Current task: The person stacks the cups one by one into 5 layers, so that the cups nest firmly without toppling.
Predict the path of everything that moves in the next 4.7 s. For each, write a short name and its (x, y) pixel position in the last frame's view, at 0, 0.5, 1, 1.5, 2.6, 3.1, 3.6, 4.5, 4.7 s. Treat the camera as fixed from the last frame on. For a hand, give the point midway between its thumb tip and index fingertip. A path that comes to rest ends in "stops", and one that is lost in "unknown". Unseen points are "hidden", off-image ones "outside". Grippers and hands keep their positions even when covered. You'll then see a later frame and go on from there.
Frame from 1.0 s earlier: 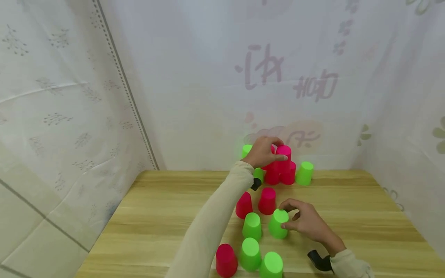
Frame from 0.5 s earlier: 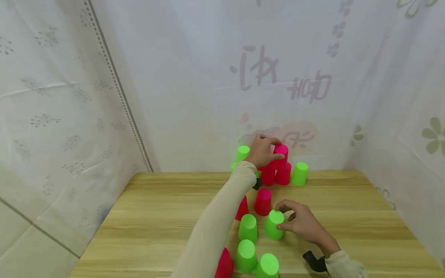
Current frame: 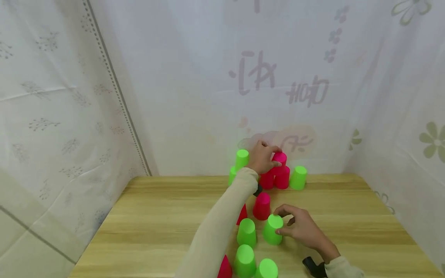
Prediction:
green plastic cup: (273, 229) (275, 230) (275, 229) (275, 227) (277, 224) (290, 202) (297, 177) (296, 161) (296, 161)
left hand: (277, 158) (276, 157) (272, 154) (269, 156) (237, 221) (221, 250) (217, 267) stops
right hand: (269, 225) (270, 225) (270, 225) (270, 222) (272, 219) (285, 197) (293, 171) (292, 154) (292, 154)

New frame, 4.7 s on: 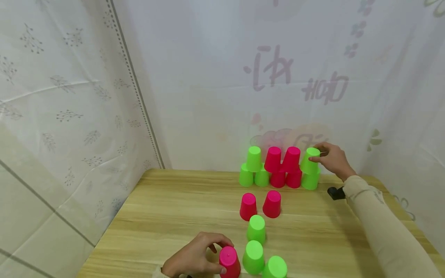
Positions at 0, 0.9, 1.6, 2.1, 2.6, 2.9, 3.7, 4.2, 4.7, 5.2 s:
pink plastic cup: (229, 262) (230, 242) (239, 211) (249, 187) (258, 161) (262, 147) (265, 142) stops
left hand: (225, 263) (226, 239) (233, 207) (243, 183) (254, 155) (259, 142) (262, 135) (259, 142) (249, 145) (236, 164)
right hand: (306, 153) (315, 160) (302, 201) (279, 256) (268, 271) (266, 273) (267, 272) (265, 273) (264, 271) (268, 268)

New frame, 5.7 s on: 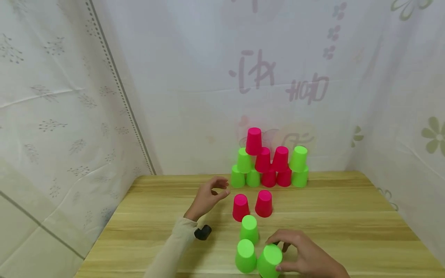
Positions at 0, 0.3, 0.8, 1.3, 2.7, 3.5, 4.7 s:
green plastic cup: (270, 261) (272, 253) (275, 234) (278, 215) (277, 163) (274, 143) (270, 139)
left hand: (224, 187) (227, 199) (233, 224) (236, 240) (245, 257) stops
right hand: (265, 259) (269, 248) (271, 228) (273, 207) (273, 154) (269, 135) (267, 131)

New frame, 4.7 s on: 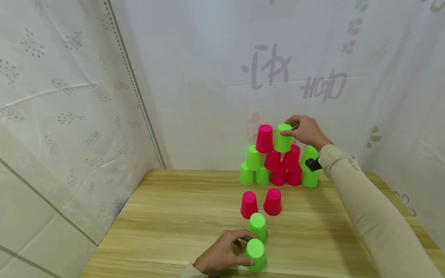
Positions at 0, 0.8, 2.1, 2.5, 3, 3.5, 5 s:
green plastic cup: (255, 256) (256, 257) (263, 193) (283, 169) (298, 149) (300, 142) (310, 137)
left hand: (253, 255) (254, 256) (260, 189) (280, 164) (296, 143) (300, 135) (308, 136)
right hand: (278, 129) (286, 127) (276, 197) (259, 219) (254, 223) stops

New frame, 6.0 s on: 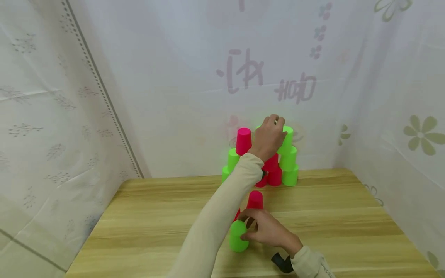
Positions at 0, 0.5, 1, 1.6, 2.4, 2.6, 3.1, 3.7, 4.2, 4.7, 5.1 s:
green plastic cup: (238, 236) (238, 236) (236, 236) (238, 232) (255, 197) (260, 185) (269, 152) (276, 119) stops
left hand: (280, 129) (262, 132) (230, 170) (229, 199) (229, 206) stops
right hand: (234, 232) (231, 233) (230, 231) (231, 228) (251, 190) (257, 178) (266, 142) (273, 109) stops

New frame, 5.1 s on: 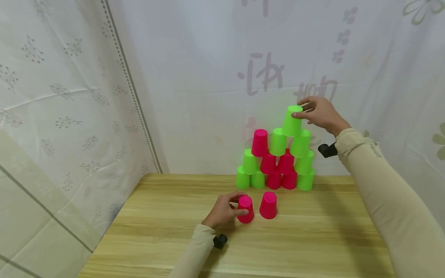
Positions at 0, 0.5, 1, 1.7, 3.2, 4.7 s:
pink plastic cup: (245, 209) (245, 203) (246, 177) (262, 140) (270, 121) (270, 121)
left hand: (243, 205) (242, 199) (244, 173) (259, 130) (263, 116) (236, 194)
right hand: (290, 109) (301, 112) (299, 145) (271, 195) (264, 201) (261, 195)

